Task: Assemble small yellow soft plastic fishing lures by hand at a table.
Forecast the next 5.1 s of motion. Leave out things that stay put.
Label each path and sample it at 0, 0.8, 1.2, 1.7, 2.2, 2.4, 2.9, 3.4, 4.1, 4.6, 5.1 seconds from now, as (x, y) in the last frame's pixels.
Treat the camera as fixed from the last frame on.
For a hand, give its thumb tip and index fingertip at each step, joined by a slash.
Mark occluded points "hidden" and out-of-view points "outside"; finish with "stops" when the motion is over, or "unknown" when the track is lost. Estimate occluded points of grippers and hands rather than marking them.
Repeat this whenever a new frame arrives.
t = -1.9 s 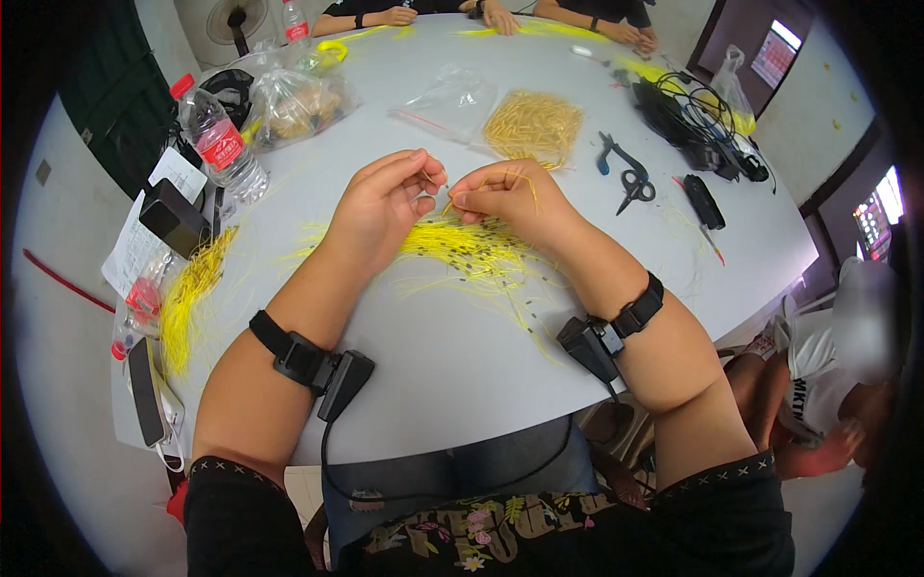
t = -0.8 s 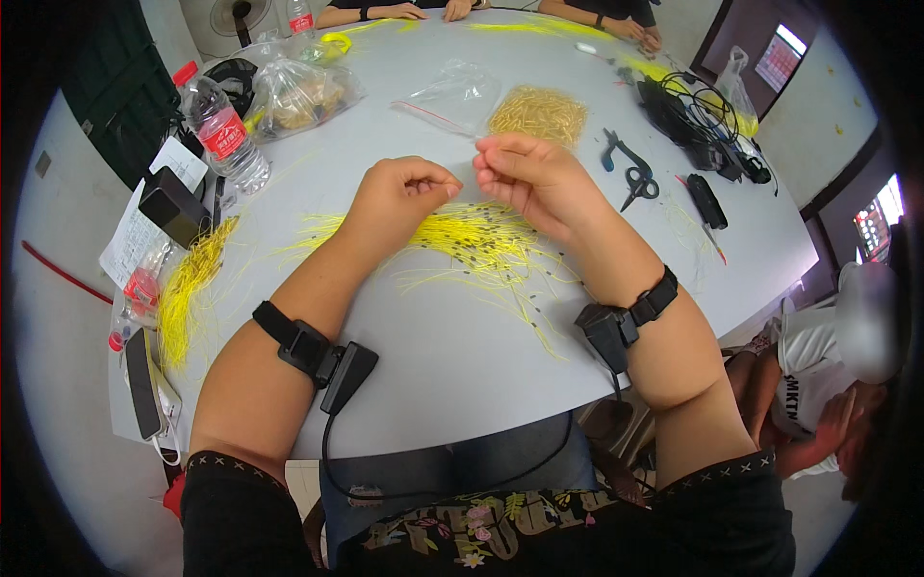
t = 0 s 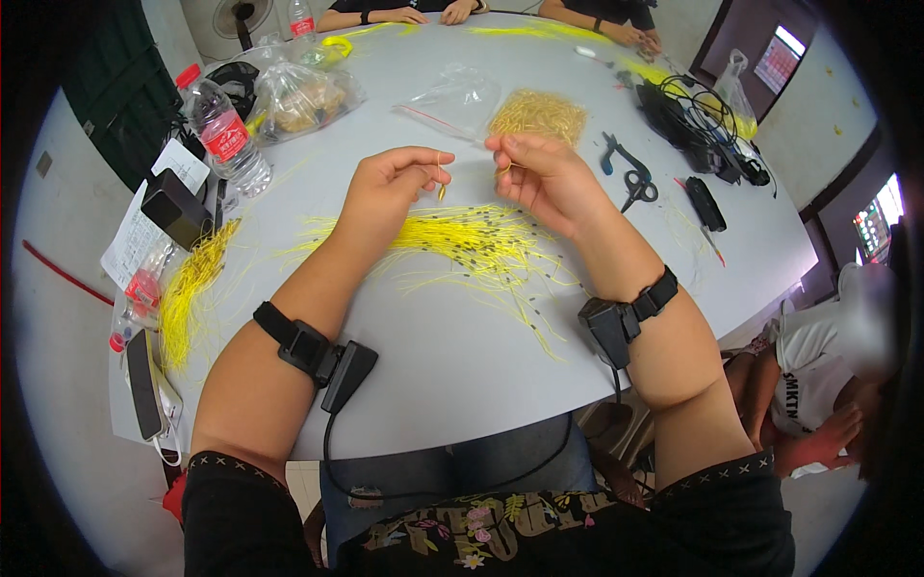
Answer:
yellow lure strand with gold ends: (465, 156) (460, 180) (463, 187) (469, 184) (463, 178) (463, 177) (461, 170) (462, 179) (466, 173) (468, 181) (459, 172)
left hand: (439, 172)/(450, 162) (448, 168)/(454, 154) (441, 164)/(449, 150) (440, 165)/(446, 153) (448, 168)/(453, 156) (448, 167)/(453, 155) (445, 166)/(451, 154) (449, 173)/(454, 159) (448, 169)/(454, 164) (448, 168)/(454, 165) (427, 147)/(437, 148)
right hand: (508, 140)/(491, 143) (478, 180)/(468, 195) (484, 169)/(471, 184) (487, 161)/(472, 169) (487, 161)/(474, 160) (486, 164)/(472, 163) (478, 171)/(469, 172) (477, 181)/(472, 187) (479, 164)/(471, 184) (466, 185)/(460, 190) (477, 177)/(472, 184)

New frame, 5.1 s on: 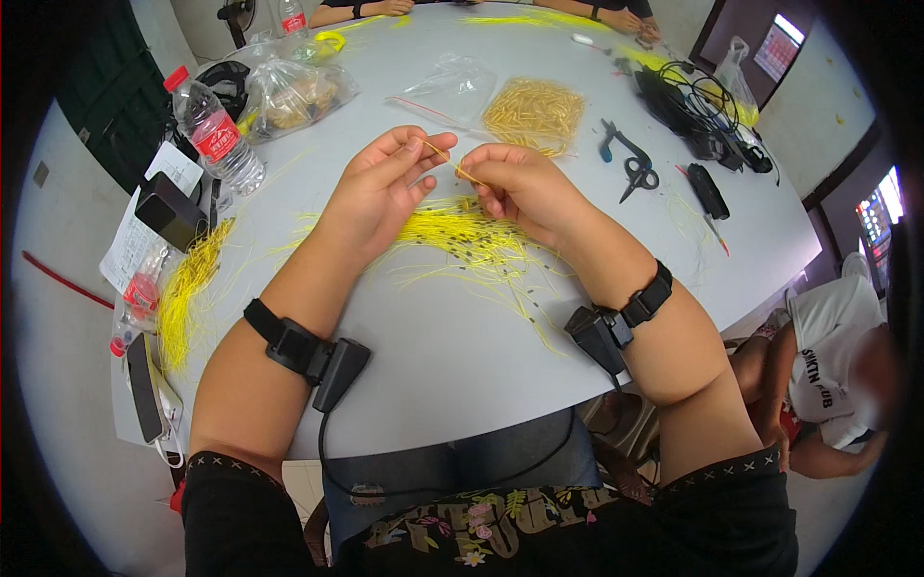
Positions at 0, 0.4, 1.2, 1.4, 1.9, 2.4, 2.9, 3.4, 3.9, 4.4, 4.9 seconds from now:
yellow lure strand with gold ends: (450, 163) (441, 175) (451, 180) (450, 180) (447, 179) (445, 179) (455, 172) (469, 146) (484, 141) (490, 145) (453, 170)
left hand: (416, 139)/(426, 139) (409, 141)/(416, 130) (448, 182)/(439, 149) (448, 185)/(436, 149) (444, 182)/(434, 146) (445, 181)/(434, 145) (477, 211)/(478, 188) (460, 189)/(463, 192) (449, 180)/(454, 166) (438, 177)/(449, 159) (432, 171)/(432, 149)
right hand: (469, 168)/(464, 175) (474, 162)/(467, 168) (471, 163)/(464, 169) (470, 164)/(462, 170) (463, 174)/(453, 169) (459, 178)/(450, 181) (477, 151)/(461, 153) (510, 122)/(498, 122) (543, 108)/(525, 107) (564, 100)/(558, 101) (487, 138)/(481, 151)

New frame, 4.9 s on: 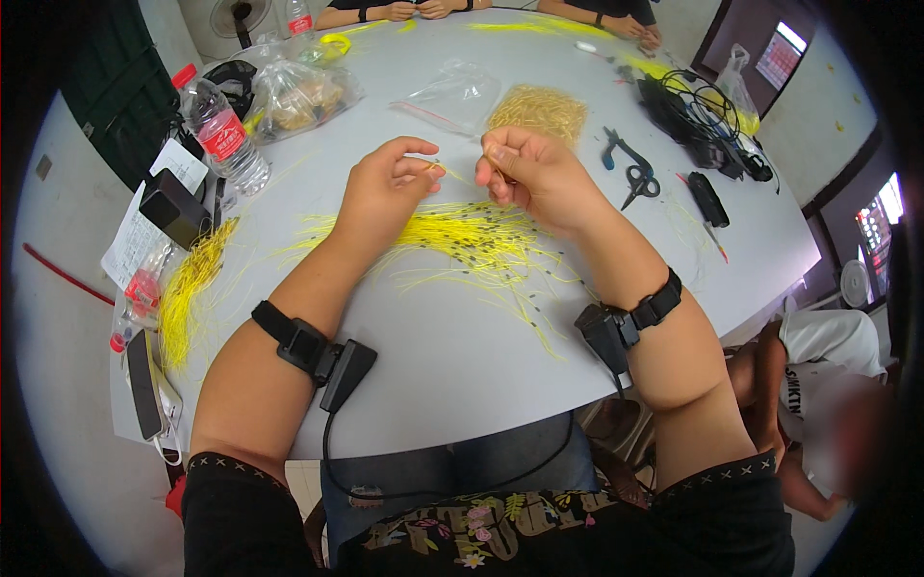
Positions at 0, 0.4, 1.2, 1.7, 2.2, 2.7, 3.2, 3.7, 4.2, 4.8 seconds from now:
yellow lure strand with gold ends: (456, 175) (461, 161) (457, 176) (461, 170) (460, 174) (461, 176) (459, 175) (461, 167) (471, 156) (478, 159)
left hand: (435, 176)/(436, 154) (423, 172)/(421, 155) (436, 182)/(455, 178) (459, 175)/(458, 177) (457, 176)/(458, 173) (462, 183)/(461, 178) (456, 178)/(459, 177) (450, 173)/(452, 169) (448, 176)/(451, 168) (457, 186)/(464, 177)
right hand: (490, 144)/(485, 156) (514, 126)/(502, 134) (480, 176)/(480, 178) (477, 180)/(475, 178) (473, 180)/(473, 180) (473, 179)/(472, 183) (478, 174)/(473, 182) (482, 169)/(478, 174) (496, 144)/(492, 149) (499, 145)/(495, 146)

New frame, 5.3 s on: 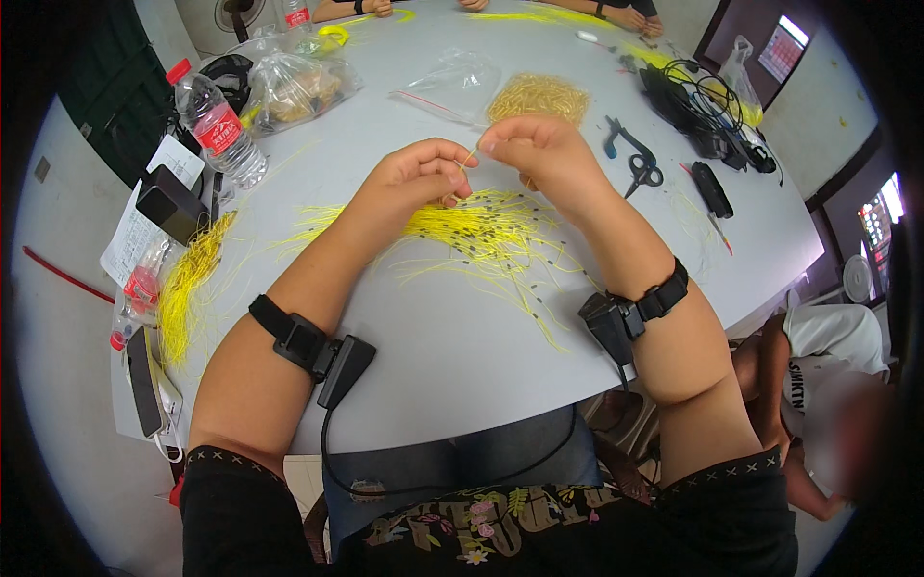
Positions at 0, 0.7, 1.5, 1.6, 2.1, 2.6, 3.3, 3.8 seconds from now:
yellow lure strand with gold ends: (471, 156) (470, 172) (502, 164) (502, 163) (464, 148) (445, 151) (465, 155) (380, 133)
left hand: (461, 171)/(472, 174) (465, 174)/(467, 187) (474, 195)/(488, 201) (472, 192)/(487, 198) (441, 153)/(454, 158) (436, 150)/(456, 147) (459, 161)/(479, 156) (424, 137)/(425, 131)
right hand: (487, 145)/(484, 146) (478, 171)/(501, 185) (520, 119)/(560, 133) (520, 119)/(560, 133) (498, 148)/(529, 157) (477, 161)/(479, 155) (489, 159)/(479, 156) (481, 204)/(482, 205)

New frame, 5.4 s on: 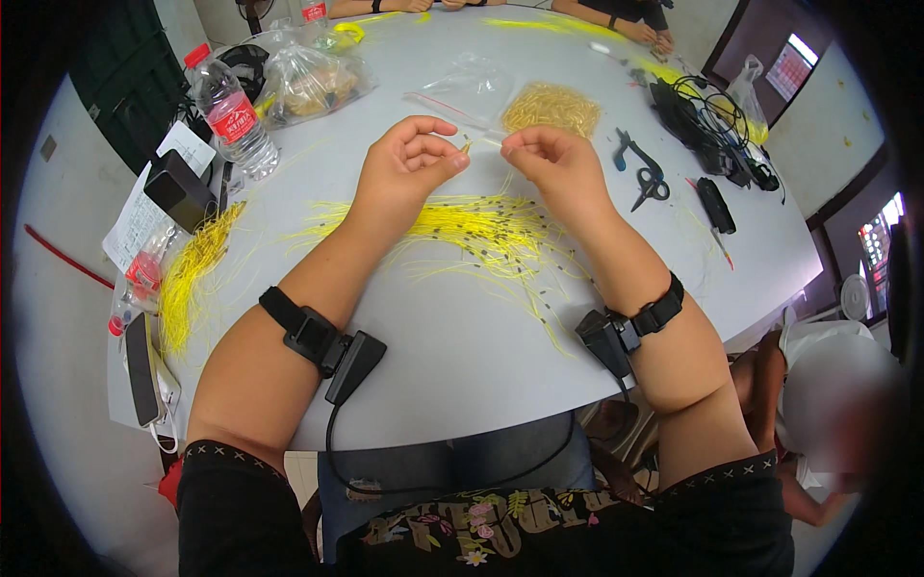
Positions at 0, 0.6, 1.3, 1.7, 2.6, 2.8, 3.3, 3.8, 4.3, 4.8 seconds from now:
yellow lure strand with gold ends: (485, 141) (478, 152) (476, 171) (474, 172) (472, 174) (473, 173) (475, 177) stops
left hand: (464, 160)/(454, 135) (465, 165)/(453, 141) (473, 182)/(451, 157) (474, 183)/(454, 158) (470, 172)/(468, 166) (470, 170)/(469, 164) (463, 173)/(465, 172) (465, 170)/(466, 169) (465, 167)/(467, 163) (459, 166)/(464, 164)
right hand: (507, 153)/(506, 151) (495, 160)/(493, 155) (484, 178)/(471, 161) (483, 177)/(474, 171) (472, 176)/(475, 182) (474, 176)/(476, 182) stops

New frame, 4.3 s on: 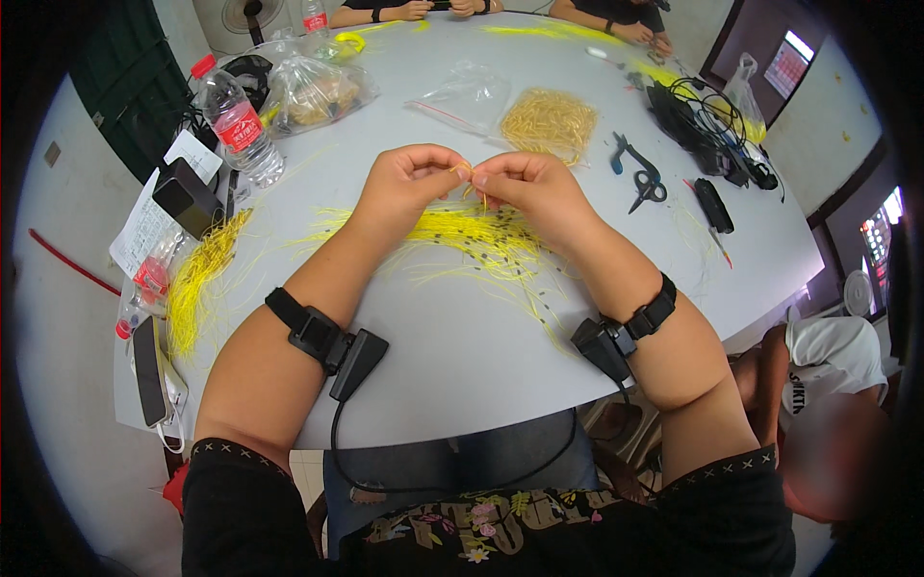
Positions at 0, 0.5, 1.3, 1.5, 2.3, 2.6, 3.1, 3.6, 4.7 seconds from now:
left hand: (465, 173)/(466, 170) (458, 172)/(463, 170) (445, 152)/(444, 137) (447, 155)/(446, 138) (456, 162)/(451, 124) (460, 165)/(453, 122) (459, 170)/(459, 132) (472, 189)/(467, 147) (474, 189)/(466, 148)
right hand: (479, 182)/(473, 185) (478, 186)/(474, 187) (475, 196)/(466, 180) (474, 197)/(466, 181) (487, 174)/(478, 174) (492, 168)/(482, 173) (507, 156)/(494, 154) (511, 155)/(496, 150) (480, 180)/(474, 179)

